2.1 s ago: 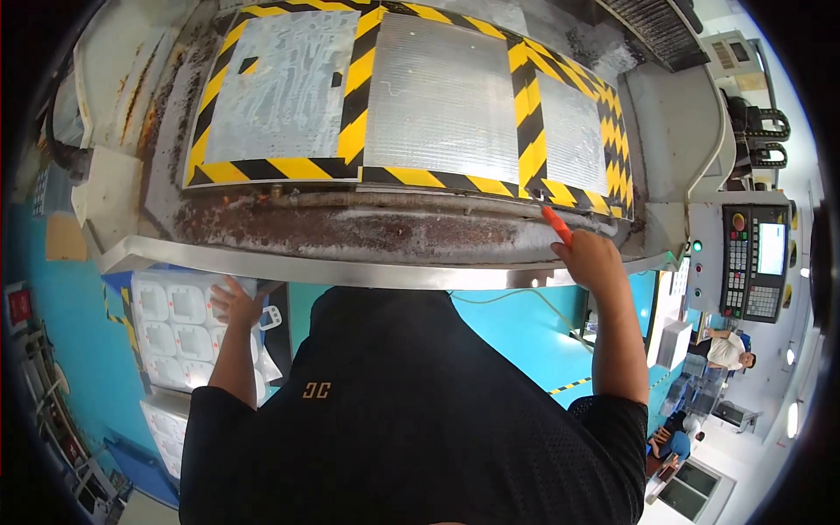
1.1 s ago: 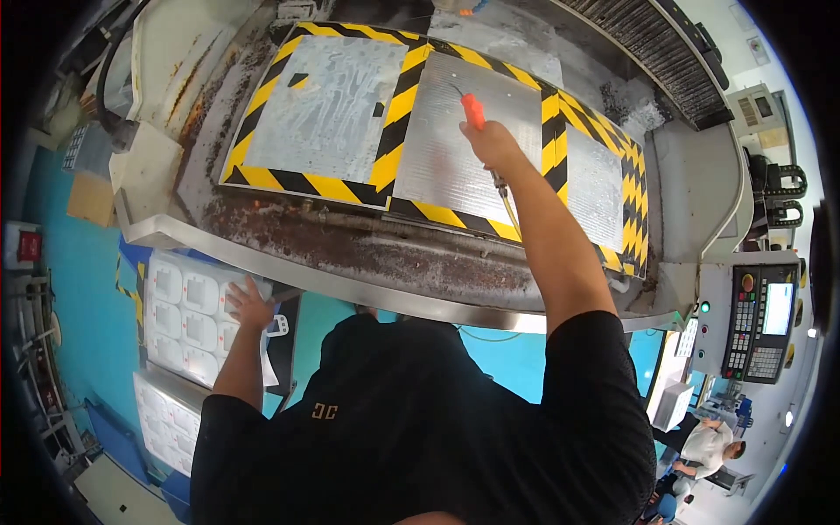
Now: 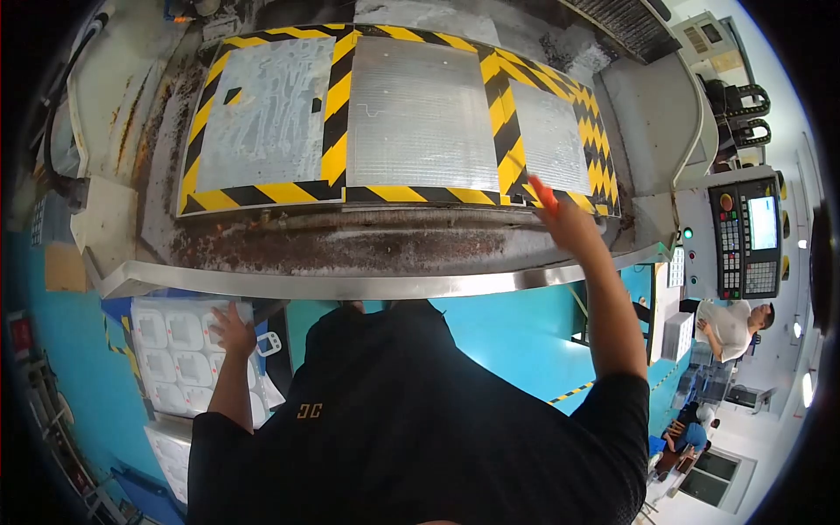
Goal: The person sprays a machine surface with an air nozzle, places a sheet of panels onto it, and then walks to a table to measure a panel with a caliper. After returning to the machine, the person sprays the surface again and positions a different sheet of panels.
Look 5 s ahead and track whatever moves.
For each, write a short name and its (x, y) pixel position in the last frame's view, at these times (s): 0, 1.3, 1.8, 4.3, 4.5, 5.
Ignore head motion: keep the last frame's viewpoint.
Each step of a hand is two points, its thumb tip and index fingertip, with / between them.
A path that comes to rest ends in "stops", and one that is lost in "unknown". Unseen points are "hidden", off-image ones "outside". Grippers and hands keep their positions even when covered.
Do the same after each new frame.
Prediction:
orange air blow gun: (543, 194) (633, 267) stops
clear sheet of nine white panels: (192, 357) (69, 234) (470, 94) (423, 96) (423, 95) (418, 90)
right hand: (540, 212)/(559, 216) (639, 222)/(632, 190) (500, 150)/(483, 138) (498, 161)/(495, 151) stops

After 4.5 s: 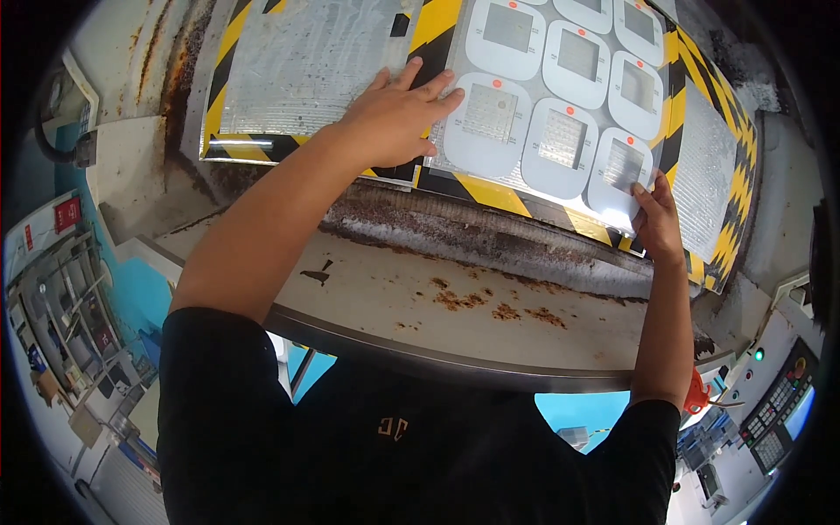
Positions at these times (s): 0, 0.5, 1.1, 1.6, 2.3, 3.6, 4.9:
right hand: (638, 186)/(639, 168) (638, 185)/(639, 168) (635, 188)/(639, 172) (635, 186)/(637, 169) (635, 185)/(649, 177) (614, 189)/(649, 160) (612, 194)/(645, 162)

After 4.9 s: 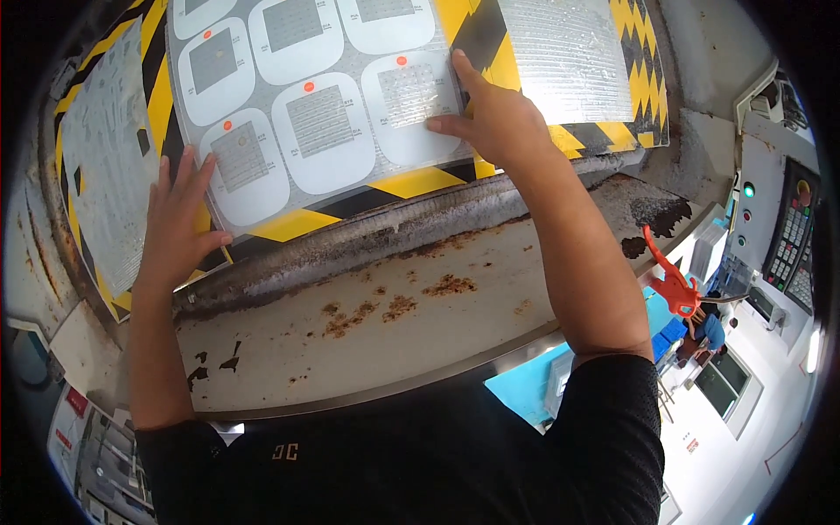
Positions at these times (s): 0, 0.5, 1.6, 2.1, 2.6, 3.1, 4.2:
clear sheet of nine white panels: (297, 33) (296, 31) (310, 27) (337, 15) (308, 26) (305, 29) (300, 31)
right hand: (437, 124)/(465, 60) (436, 123)/(465, 60) (458, 110)/(474, 51) (459, 111)/(476, 52) (461, 110)/(475, 50) (454, 118)/(476, 53) (743, 282)/(759, 279)

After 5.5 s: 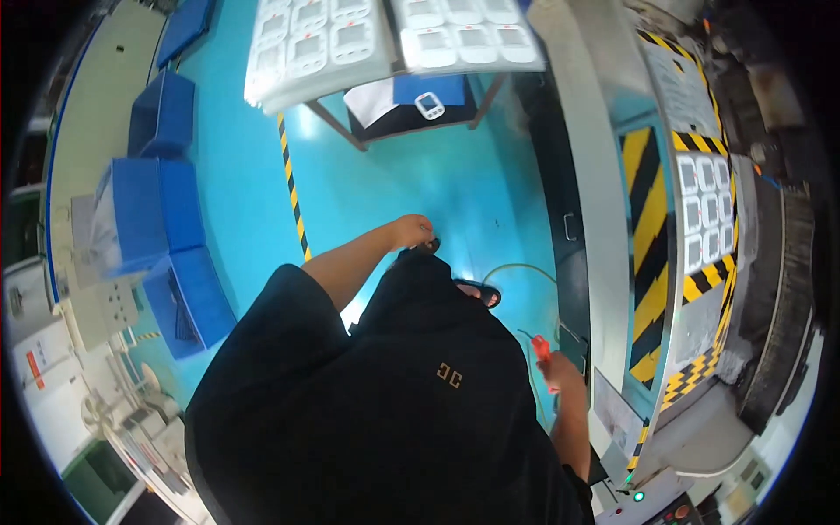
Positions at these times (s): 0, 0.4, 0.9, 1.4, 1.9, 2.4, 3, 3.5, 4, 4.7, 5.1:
orange air blow gun: (543, 357) (476, 286) (714, 342) (668, 389) stops
left hand: (434, 237)/(433, 232) (371, 239)/(372, 246) (385, 265)/(387, 264) (442, 310)/(436, 304) outside outside outside (441, 508)/(446, 505) (473, 483)/(476, 476) (394, 477)/(392, 470) (362, 453)/(361, 449)
right hand: (541, 360)/(553, 360) (476, 307)/(498, 311) (704, 331)/(694, 336) (461, 429)/(459, 426) (406, 465)/(403, 461) (395, 466)/(386, 462) (351, 455)/(344, 448) (349, 485)/(344, 478) (372, 507)/(366, 501) (400, 510)/(399, 506) (431, 507)/(430, 504)

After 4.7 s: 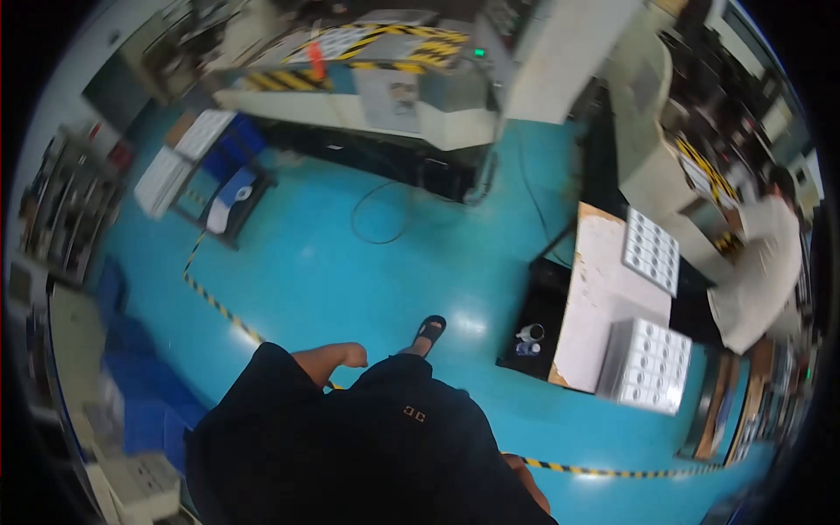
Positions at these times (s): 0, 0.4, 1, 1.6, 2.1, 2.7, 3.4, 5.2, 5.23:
left hand: (367, 365)/(361, 363) (328, 379)/(330, 380) (262, 332)/(264, 338) (251, 287)/(254, 291) (242, 243)/(244, 248) (208, 225)/(212, 229) (217, 240)/(219, 246) (213, 229)/(216, 233) (214, 229)/(217, 233)
right hand: (496, 451)/(494, 451) (476, 379)/(477, 381) (384, 287)/(389, 292) (365, 165)/(371, 171) (347, 128)/(353, 131) (333, 86)/(338, 96) stops

